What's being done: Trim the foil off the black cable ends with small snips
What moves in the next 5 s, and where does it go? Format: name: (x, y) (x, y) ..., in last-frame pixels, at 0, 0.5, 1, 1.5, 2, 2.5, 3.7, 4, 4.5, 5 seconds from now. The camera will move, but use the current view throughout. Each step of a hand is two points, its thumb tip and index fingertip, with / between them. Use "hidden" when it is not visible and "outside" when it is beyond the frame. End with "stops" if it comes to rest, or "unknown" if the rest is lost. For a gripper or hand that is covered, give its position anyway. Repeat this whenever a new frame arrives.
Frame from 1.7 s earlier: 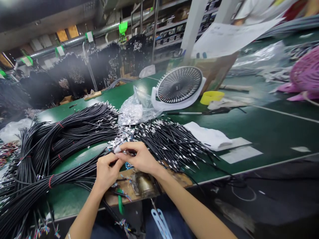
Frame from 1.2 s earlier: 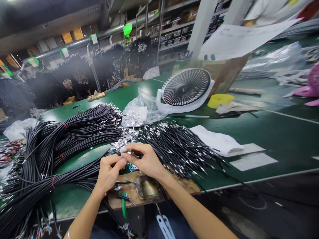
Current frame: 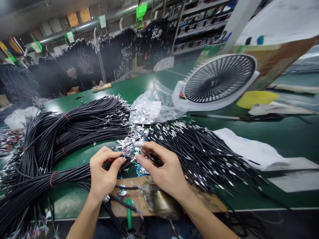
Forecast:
small dark metal snips: (153, 157) (152, 159) (150, 164) (150, 163) (152, 165) (151, 163) (144, 161) (152, 158) (179, 143) (158, 162)
black cable with foil end: (118, 157) (124, 159) (121, 158) (122, 158) (123, 160) (119, 156) (126, 161) (127, 163) (120, 165) (124, 163)
left hand: (124, 156)/(125, 156) (128, 158)/(128, 160) (121, 156)/(123, 156) (122, 157)/(126, 158) (121, 154)/(125, 165) (125, 150)/(121, 168) (127, 159)/(126, 175) (128, 160)/(126, 177) (126, 162)/(127, 173) (124, 159)/(126, 172)
right hand: (137, 153)/(134, 149) (135, 153)/(134, 155) (133, 154)/(127, 162) (133, 153)/(129, 164) (134, 154)/(129, 160) (135, 153)/(131, 156) (144, 155)/(144, 161) (136, 154)/(146, 164) (158, 141)/(155, 149) (140, 156)/(138, 164)

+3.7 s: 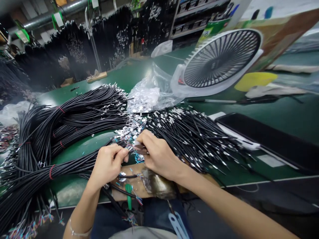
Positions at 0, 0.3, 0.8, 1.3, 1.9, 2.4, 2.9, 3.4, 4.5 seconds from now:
small dark metal snips: (142, 149) (150, 146) (177, 129) (157, 149) (154, 150) hidden hidden hidden hidden
black smartphone: (264, 140) (264, 140) (264, 140) (264, 140) (264, 140) (264, 140) (261, 127) (260, 120) (211, 153)
black cable with foil end: (125, 151) (126, 152) (119, 155) (122, 153) (121, 150) (113, 146) (122, 150) (123, 148) hidden
left hand: (126, 149)/(125, 164) (126, 149)/(125, 165) (125, 152)/(126, 161) (122, 149)/(125, 161) (121, 147)/(122, 161) (116, 144)/(115, 157) (128, 150)/(124, 154) (128, 146)/(121, 146) (167, 116)/(180, 116)
right hand: (142, 143)/(143, 149) (135, 143)/(145, 152) (156, 129)/(153, 136) (138, 144)/(137, 153) (134, 150)/(134, 157) (140, 143)/(135, 136) (258, 133)/(270, 119) (248, 135)/(259, 110) (211, 174)/(229, 141)

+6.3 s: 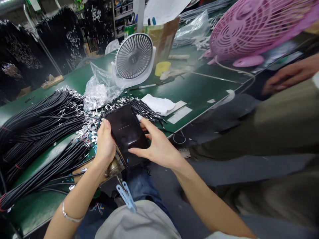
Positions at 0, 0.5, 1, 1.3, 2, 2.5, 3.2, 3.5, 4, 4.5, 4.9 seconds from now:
black smartphone: (127, 135) (128, 137) (128, 136) (128, 133) (142, 128) (143, 129) (148, 77) hidden hidden hidden hidden
left hand: (107, 115)/(115, 116) (107, 115)/(114, 114) (104, 118)/(114, 114) (97, 119)/(107, 112) (107, 111)/(123, 107) (109, 110)/(125, 107) (94, 163)/(103, 162) (84, 163)/(87, 162) (86, 156)/(87, 154) (88, 154)/(90, 152) (74, 147)/(72, 143)
right hand: (130, 146)/(132, 119) (136, 147)/(140, 124) (146, 146)/(149, 129) (133, 161)/(153, 135) (137, 150)/(158, 131) (139, 151)/(160, 133) unknown

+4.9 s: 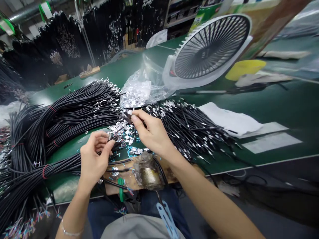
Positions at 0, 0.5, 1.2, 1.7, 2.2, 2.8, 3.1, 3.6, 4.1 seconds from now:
small dark metal snips: (130, 119) (128, 137) (128, 133) (129, 129) (127, 137) (130, 142) (131, 143) (130, 149) (129, 149)
black cable with foil end: (110, 139) (113, 144) (112, 146) (112, 145) (106, 141) (108, 142) (107, 144) (115, 153) (119, 154)
left hand: (113, 141)/(110, 136) (118, 147)/(120, 144) (115, 145)/(116, 144) (111, 144)/(117, 146) (106, 141)/(110, 143) (109, 143)/(111, 142) (107, 142)/(112, 146) (114, 149)/(119, 157) (116, 152)/(120, 160)
right hand: (132, 117)/(126, 120) (118, 136)/(119, 141) (111, 138)/(121, 143) (111, 136)/(121, 140) (114, 137)/(111, 134) (115, 138)/(112, 139) (115, 139)/(112, 140) (129, 148)/(127, 154) (131, 152)/(137, 157)

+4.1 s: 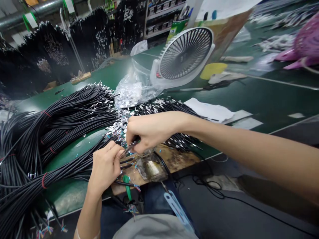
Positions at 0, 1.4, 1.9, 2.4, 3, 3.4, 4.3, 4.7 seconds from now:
small dark metal snips: (133, 145) (131, 140) (121, 154) (131, 130) (133, 139) (133, 139) (130, 137) (134, 140)
black cable with foil end: (122, 153) (110, 144) (109, 144) (111, 140) (113, 143) (114, 145) (110, 145) (109, 145)
left hand: (119, 150)/(123, 158) (108, 143)/(113, 155) (111, 142)/(112, 150) (112, 142)/(115, 142) (116, 143)/(115, 148) (117, 144)/(116, 148) (110, 143)/(111, 147) (108, 144)/(110, 148)
right hand: (135, 148)/(141, 152) (117, 144)/(115, 148) (118, 143)/(115, 149) (119, 126)/(125, 134) (121, 139)/(119, 143) (123, 140)/(120, 145) (118, 140)/(116, 137) (118, 140)/(114, 144)

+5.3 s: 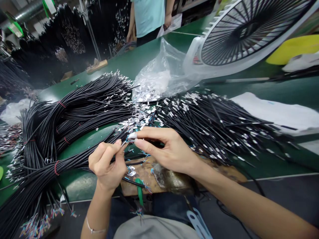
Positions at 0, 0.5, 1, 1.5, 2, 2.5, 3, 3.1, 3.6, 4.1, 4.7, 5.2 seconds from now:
small dark metal snips: (155, 143) (156, 141) (155, 142) (152, 130) (149, 129) (145, 136) (152, 123) (150, 125) (160, 134) (152, 135) (157, 136) (156, 145)
black cable with foil end: (122, 144) (123, 143) (122, 143) (128, 144) (124, 144) (126, 141) (129, 143) (127, 143) (127, 139) (130, 141) (126, 147) (120, 146)
left hand: (122, 143)/(124, 146) (122, 142)/(123, 143) (120, 141)/(125, 150) (131, 145)/(131, 147) (124, 141)/(128, 147) (124, 138)/(128, 150) (128, 141)/(129, 147) (127, 141)/(130, 149) (127, 139)/(130, 142) (132, 141)/(133, 144) (126, 144)/(125, 150) (119, 146)/(118, 150)
right hand: (135, 140)/(128, 143) (134, 139)/(128, 143) (134, 139)/(129, 141) (133, 137)/(140, 140) (131, 143)/(138, 138) (140, 132)/(140, 140) (130, 134)/(137, 137) (130, 135)/(137, 138) (139, 128)/(140, 136) (139, 137)/(143, 145) (131, 139)/(141, 147) (136, 140)/(128, 144)

